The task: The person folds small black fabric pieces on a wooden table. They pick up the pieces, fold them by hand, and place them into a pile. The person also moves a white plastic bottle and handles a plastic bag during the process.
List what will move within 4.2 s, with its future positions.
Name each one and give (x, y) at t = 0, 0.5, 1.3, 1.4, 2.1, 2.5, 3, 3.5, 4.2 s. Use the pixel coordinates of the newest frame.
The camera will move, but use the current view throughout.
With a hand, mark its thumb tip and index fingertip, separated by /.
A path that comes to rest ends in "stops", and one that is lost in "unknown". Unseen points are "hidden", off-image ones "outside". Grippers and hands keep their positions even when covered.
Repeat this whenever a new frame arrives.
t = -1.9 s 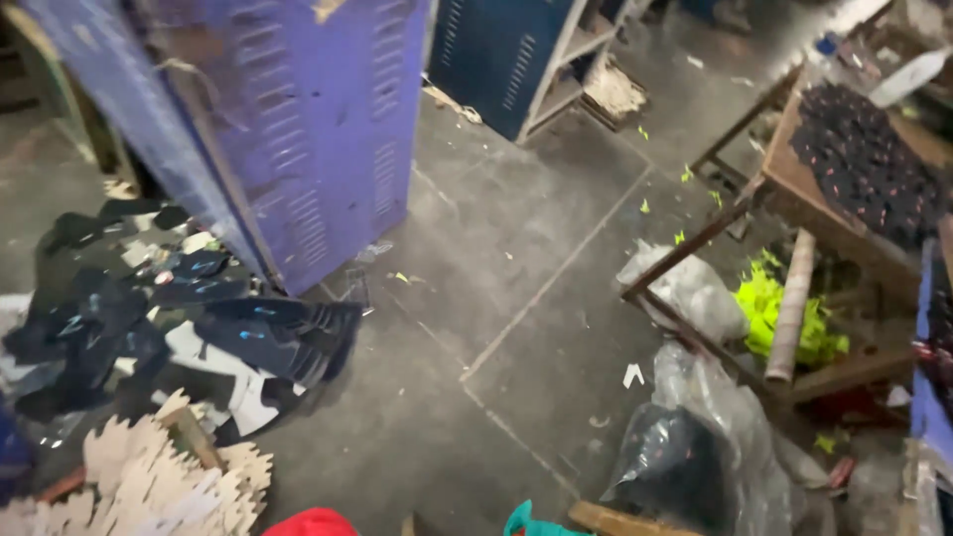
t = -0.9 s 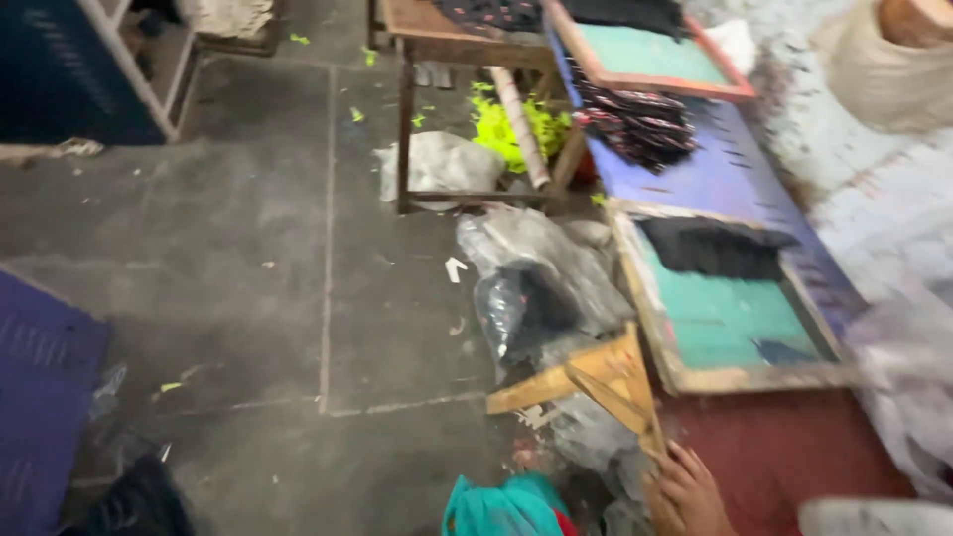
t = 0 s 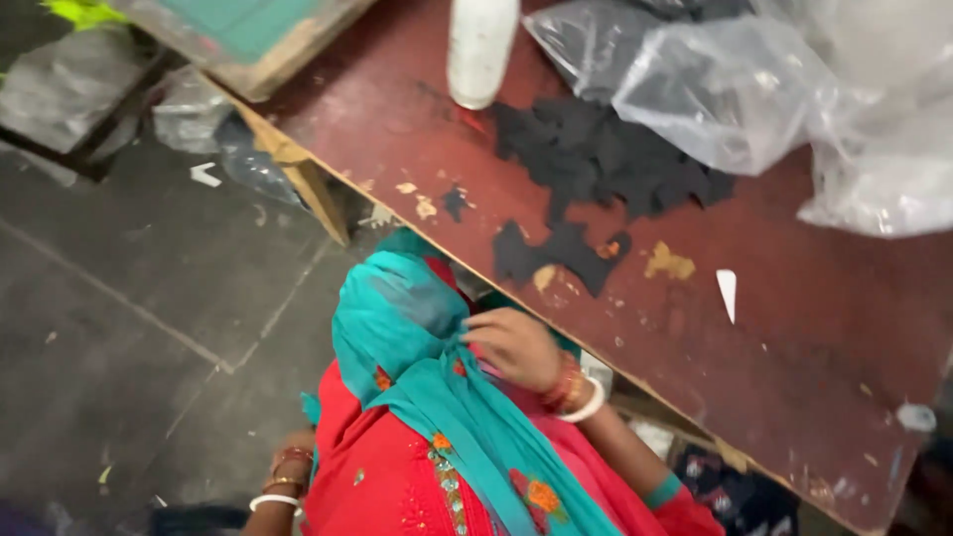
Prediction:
black fabric piece: (581, 256) (581, 256) (581, 256) (581, 256) (534, 271) (530, 270) (470, 272) (473, 287) (503, 311)
black fabric piece: (517, 253) (517, 253) (517, 253) (517, 253) (517, 253) (517, 253) (444, 275) (469, 290) (498, 317)
left hand: (319, 439)/(313, 440) (376, 353)/(370, 348) (431, 198)/(431, 191) (437, 226)/(436, 221) (427, 357)/(429, 352) (434, 365)/(436, 359) (442, 363)/(448, 355) (478, 323)/(480, 315) (489, 313)/(494, 288)
right hand: (482, 347)/(468, 339) (579, 292)/(570, 280) (623, 332)/(626, 323) (616, 324)/(621, 315) (570, 295)/(548, 264) (556, 314)/(563, 286) (487, 323)/(502, 297) (480, 325)/(497, 309) (513, 325)/(520, 286)

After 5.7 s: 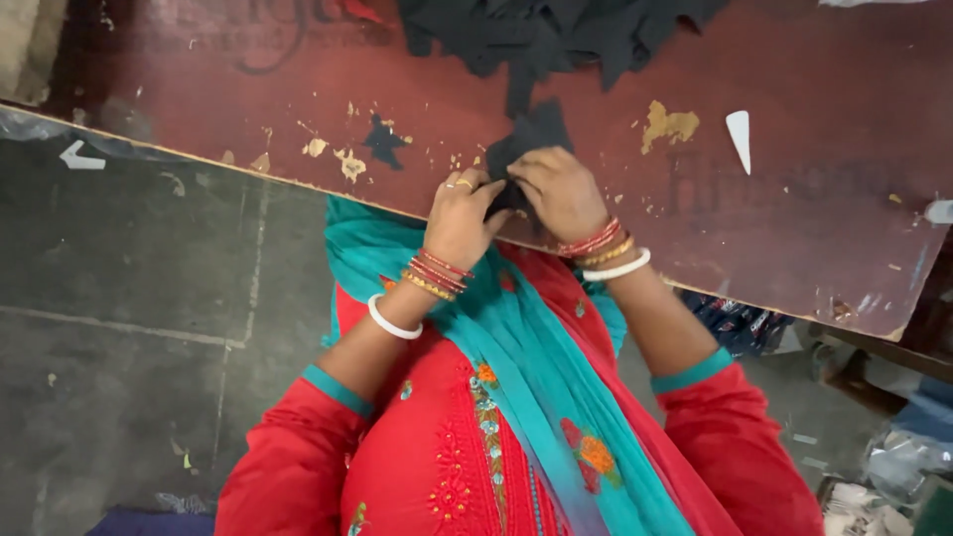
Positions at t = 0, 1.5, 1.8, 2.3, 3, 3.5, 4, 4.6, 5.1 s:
white plastic bottle: outside outside outside outside (382, 7) (456, 71) (370, 60) outside outside
black fabric piece: (521, 161) (372, 150) (339, 149) stops
black fabric piece: (533, 137) (533, 137) (523, 154) (513, 155) (504, 152) (504, 152) (504, 152) (504, 152) (511, 159)
left hand: (506, 213)/(502, 182) (462, 201)/(443, 168) (507, 205)/(488, 161) (489, 197)/(472, 168) (438, 30)/outside (513, 104)/(569, 52) (436, 84)/outside (411, 20)/outside (493, 202)/(489, 172)
right hand: (525, 190)/(514, 175) (561, 227)/(559, 215) (549, 184)/(544, 169) (555, 211)/(550, 200) (599, 155)/(603, 135) (605, 128)/(606, 106) (499, 19)/outside (564, 138)/(558, 122) (511, 184)/(506, 173)

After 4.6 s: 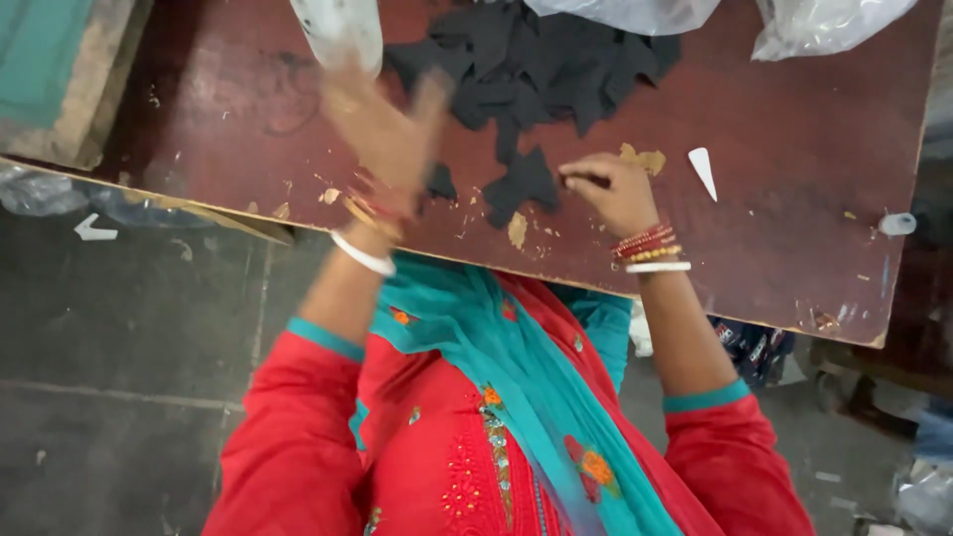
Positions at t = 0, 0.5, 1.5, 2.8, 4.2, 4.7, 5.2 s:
black fabric piece: (521, 186) (524, 200) (527, 204) (378, 138) stops
left hand: (437, 89)/(359, 52) (507, 240)/(502, 214) (522, 231)/(505, 217) (521, 89)/(478, 0) (533, 229)/(550, 201) (479, 222)/(492, 194) (516, 255)/(511, 220)
right hand: (569, 182)/(563, 169) (524, 223)/(519, 214) (549, 229)/(545, 219) (646, 246)/(651, 237) (640, 250)/(645, 241) (644, 250)/(649, 240) (571, 257)/(571, 244)

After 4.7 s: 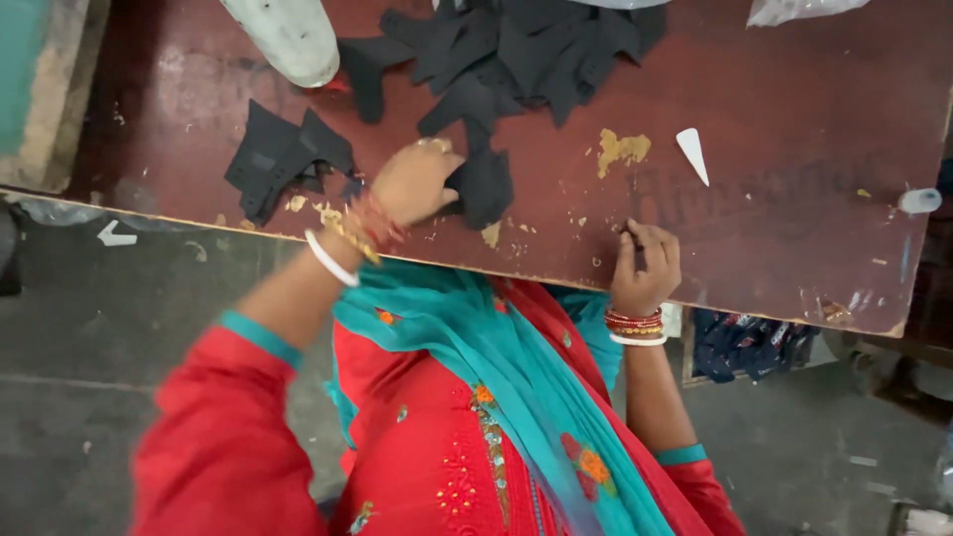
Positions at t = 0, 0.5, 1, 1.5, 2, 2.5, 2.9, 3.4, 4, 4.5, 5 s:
black fabric piece: (481, 186) (493, 193) (491, 184) (484, 179) (485, 181) (466, 189) (460, 181) (469, 191) stops
left hand: (453, 210)/(466, 179) (491, 243)/(484, 207) (490, 233)/(483, 206) (474, 221)/(452, 180) (457, 210)/(444, 186) (470, 214)/(454, 199) (424, 201)/(398, 189) (465, 204)/(453, 185) (383, 193)/(348, 147) (470, 207)/(461, 184) (440, 207)/(411, 167)
right hand: (628, 232)/(633, 220) (547, 244)/(546, 230) (518, 238)/(510, 225) (517, 214)/(512, 202) (516, 222)/(507, 208) (479, 191)/(474, 180) (516, 212)/(511, 201) (477, 176)/(472, 167) (524, 217)/(522, 206) (489, 187)/(484, 178) (515, 209)/(513, 199)

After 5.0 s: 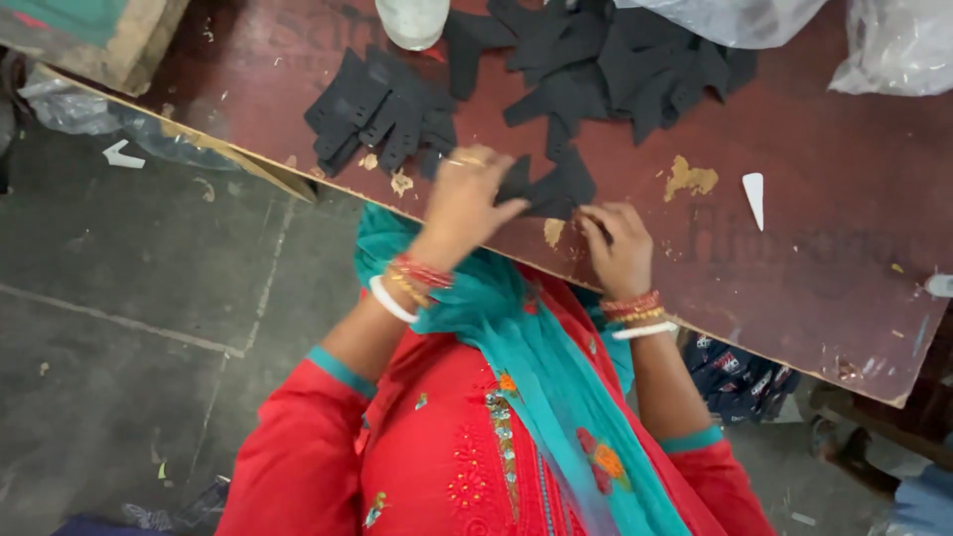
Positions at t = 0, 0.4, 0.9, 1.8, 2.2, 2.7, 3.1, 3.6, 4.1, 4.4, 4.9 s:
black fabric piece: (551, 191) (554, 192) (525, 201) (556, 218) (365, 96) (356, 98) hidden hidden hidden hidden hidden
black fabric piece: (469, 45) (469, 45) (469, 45) (469, 45) (469, 45) (474, 40) (549, 226) (543, 209) (532, 217) (547, 219) (437, 127)
left hand: (518, 202)/(501, 157) (547, 200)/(536, 182) (481, 200)/(468, 155) (547, 218)/(554, 208) (374, 132)/(360, 123) (469, 64)/(467, 62) (523, 236)/(540, 188) (524, 232)/(526, 158) (524, 230)/(523, 207) (527, 229)/(524, 207) (528, 108)/(521, 63)
right hand: (588, 219)/(588, 209) (571, 186)/(568, 176) (593, 227)/(594, 216) (625, 240)/(627, 230) (635, 253)/(638, 245) (645, 248)/(649, 239) (612, 245)/(614, 234) (549, 241)/(543, 228) (552, 216)/(548, 207) (557, 251)/(554, 242) (652, 257)/(656, 249)

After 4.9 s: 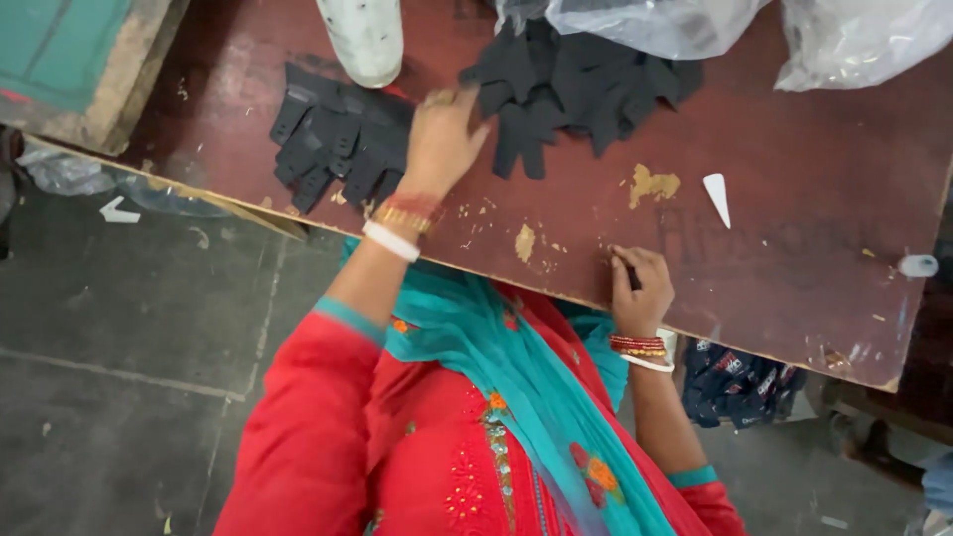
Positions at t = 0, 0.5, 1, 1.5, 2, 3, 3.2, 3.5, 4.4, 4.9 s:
black fabric piece: (521, 141) (515, 192) (489, 208) (492, 207) (506, 193) (483, 238) (477, 242) (457, 244) (382, 150) (382, 150)
black fabric piece: hidden hidden hidden hidden hidden (510, 149) (510, 149) (510, 149) (546, 154) (514, 240)
left hand: (482, 126)/(469, 85) (497, 214)/(507, 181) (484, 231)/(484, 202) (485, 228)/(482, 207) (494, 214)/(487, 174) (491, 262)/(473, 224) (475, 259)/(463, 225) (459, 261)/(455, 233) (527, 182)/(524, 162) (502, 251)/(502, 177)
right hand: (619, 257)/(621, 248) (605, 252)/(606, 242) (503, 217)/(498, 204) (513, 210)/(509, 201) (570, 233)/(570, 223) (557, 236)/(556, 224) (513, 244)/(509, 232) (472, 237)/(468, 227) (589, 251)/(589, 241) (524, 228)/(520, 218)

